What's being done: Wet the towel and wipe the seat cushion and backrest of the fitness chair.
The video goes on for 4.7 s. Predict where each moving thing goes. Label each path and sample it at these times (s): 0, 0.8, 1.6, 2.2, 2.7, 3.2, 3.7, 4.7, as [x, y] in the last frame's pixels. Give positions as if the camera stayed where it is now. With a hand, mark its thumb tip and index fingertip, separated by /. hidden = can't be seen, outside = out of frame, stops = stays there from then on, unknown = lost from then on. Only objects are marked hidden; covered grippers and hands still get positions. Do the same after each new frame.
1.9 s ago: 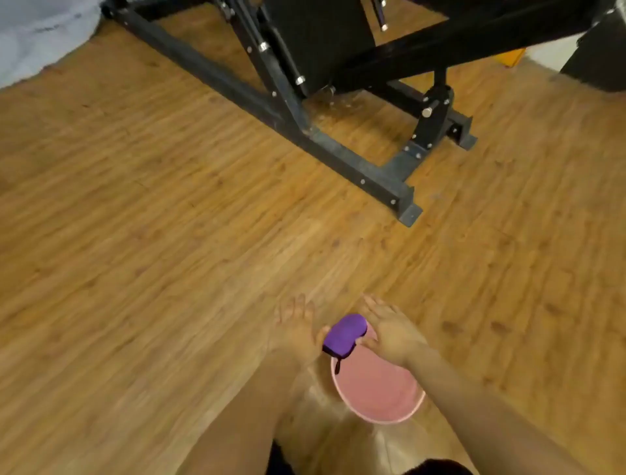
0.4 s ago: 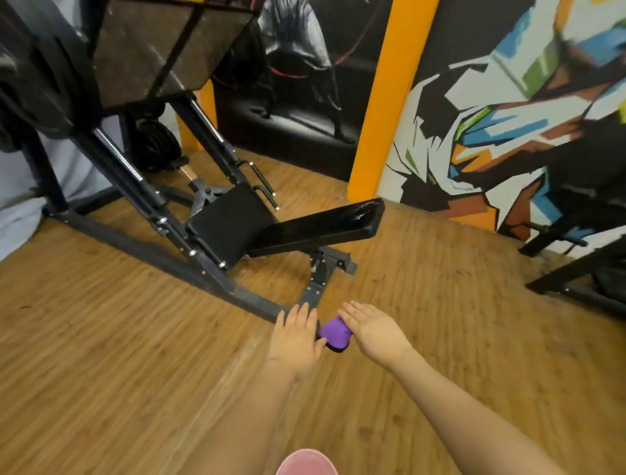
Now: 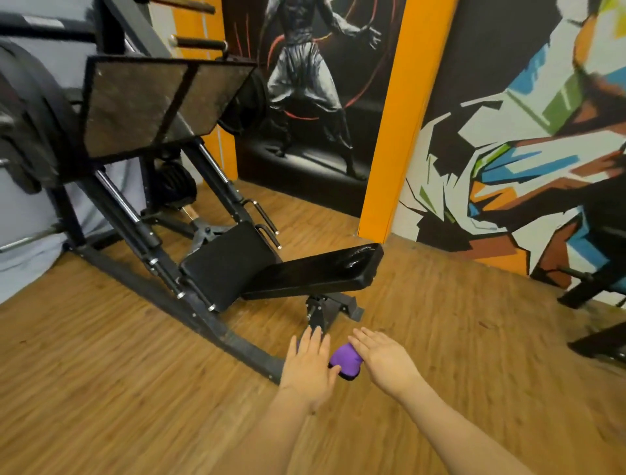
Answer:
purple towel: [345, 360] [380, 246] [366, 260] [366, 271] [365, 275] [369, 269] [376, 256] [379, 255]
left hand: [340, 358]/[328, 324] [378, 248]/[365, 237] [373, 268]/[354, 267] [381, 279]/[365, 282] [379, 259]/[376, 273] [370, 249]/[380, 263] [374, 244]/[384, 255] [373, 248]/[386, 255]
right hand: [376, 397]/[354, 361] [391, 239]/[375, 226] [378, 258]/[361, 259] [374, 271]/[361, 272] [361, 269]/[362, 282] [365, 264]/[372, 275] [376, 254]/[380, 261] [380, 253]/[384, 259]

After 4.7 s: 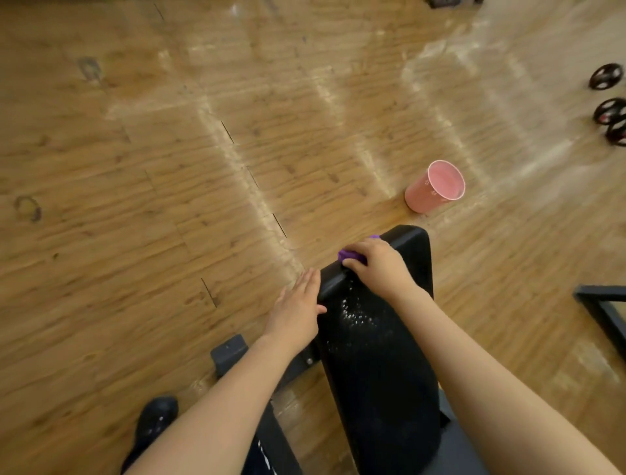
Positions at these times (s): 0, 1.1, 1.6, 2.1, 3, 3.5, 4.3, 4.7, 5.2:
purple towel: [354, 254] [343, 267] [328, 280] [383, 246] [333, 272] [388, 261] [408, 258] [367, 292] [356, 300]
left hand: [322, 303]/[316, 259] [327, 304]/[311, 262] [344, 331]/[306, 270] [346, 321]/[307, 269] [338, 318]/[305, 267] [344, 315]/[319, 259] [354, 299]/[353, 259] [361, 301]/[364, 257] [319, 328]/[365, 262]
right hand: [343, 259]/[340, 246] [335, 279]/[324, 258] [334, 288]/[313, 274] [389, 253]/[377, 239] [333, 280]/[317, 269] [390, 271]/[388, 243] [398, 270]/[406, 243] [357, 313]/[362, 282] [326, 318]/[343, 287]

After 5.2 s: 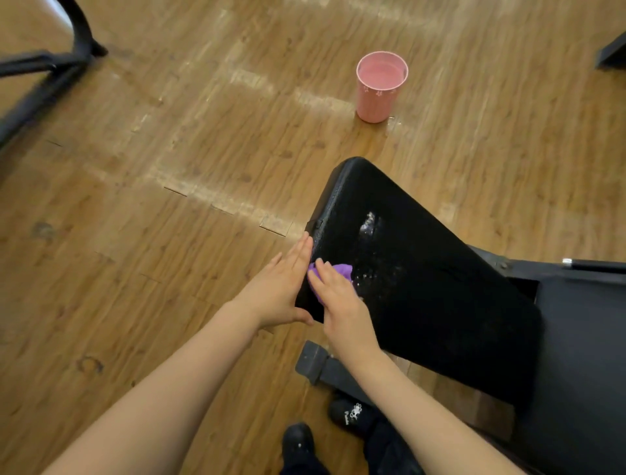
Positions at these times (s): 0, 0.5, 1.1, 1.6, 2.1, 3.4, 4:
purple towel: [332, 272] [340, 294] [376, 171] [366, 239] [375, 170] [340, 310] [402, 191]
left hand: [316, 321]/[310, 236] [312, 326]/[311, 233] [336, 245]/[328, 207] [331, 245]/[327, 216] [329, 247]/[327, 217] [334, 246]/[331, 210] [334, 248]/[330, 214]
right hand: [317, 308]/[311, 271] [343, 325]/[315, 299] [387, 180]/[374, 154] [364, 266]/[356, 230] [371, 183]/[373, 154] [334, 334]/[324, 302] [401, 203]/[403, 178]

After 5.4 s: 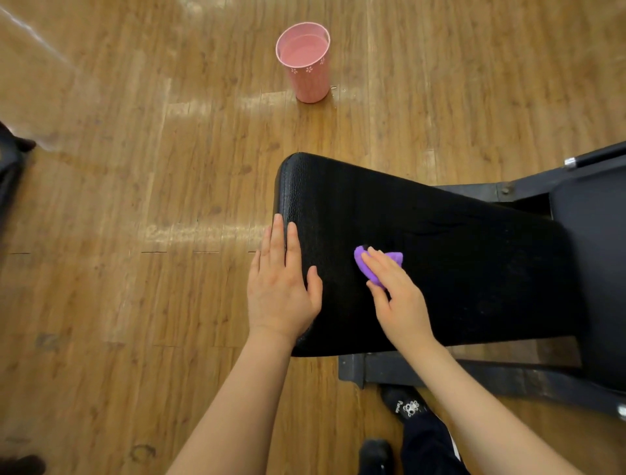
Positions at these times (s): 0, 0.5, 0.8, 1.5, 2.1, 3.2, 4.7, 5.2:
purple towel: [375, 263] [373, 179] [378, 303] [390, 311] [371, 208] [382, 313] [403, 169] [403, 265]
right hand: [369, 283]/[369, 248] [368, 190]/[369, 164] [371, 324]/[369, 290] [393, 326]/[385, 295] [369, 228]/[361, 197] [379, 333]/[362, 302] [400, 177]/[403, 151] [398, 278]/[392, 248]

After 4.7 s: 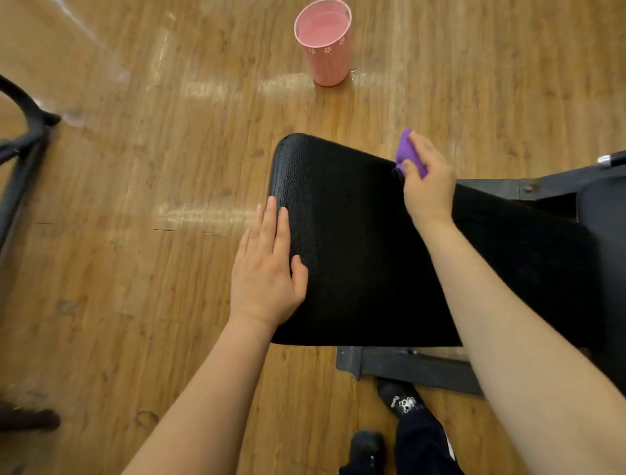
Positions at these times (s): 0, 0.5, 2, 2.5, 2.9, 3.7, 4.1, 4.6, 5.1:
purple towel: [409, 156] [400, 258] [425, 326] [423, 192] [434, 324] [444, 251] [443, 205] [454, 312] [458, 313]
left hand: [294, 255]/[279, 212] [296, 255]/[280, 213] [356, 306]/[335, 262] [347, 308]/[331, 263] [348, 309]/[332, 263] [346, 309]/[332, 263] [347, 308]/[336, 260] stops
right hand: [405, 165]/[410, 136] [394, 272]/[390, 240] [421, 353]/[405, 317] [418, 205]/[416, 175] [417, 346]/[415, 307] [440, 265]/[434, 239] [431, 214]/[436, 186] [432, 330]/[434, 296] [438, 328]/[437, 294]

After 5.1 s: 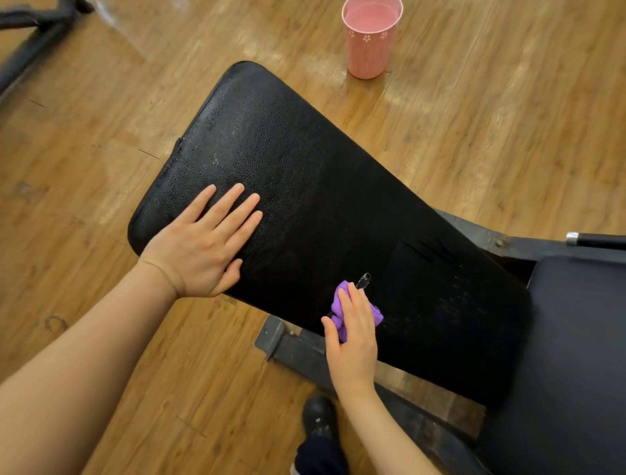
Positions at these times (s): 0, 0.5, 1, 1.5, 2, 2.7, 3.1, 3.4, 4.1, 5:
purple towel: [352, 309] [350, 303] [359, 324] [361, 326] [406, 221] [391, 316] [385, 330] [388, 335] [401, 311] [425, 219]
left hand: [238, 258]/[252, 208] [240, 252]/[246, 206] [322, 320]/[300, 283] [321, 315]/[298, 281] [339, 312]/[300, 291] [341, 315]/[302, 291] [341, 316]/[303, 288] [343, 318]/[304, 290] [360, 342]/[326, 313] [373, 331]/[326, 314]
right hand: [326, 315]/[343, 286] [320, 324]/[332, 289] [341, 342]/[339, 313] [351, 349]/[337, 324] [402, 230]/[399, 207] [378, 337]/[367, 318] [375, 350]/[360, 331] [376, 357]/[366, 336] [388, 328]/[379, 308] [416, 226]/[412, 208]

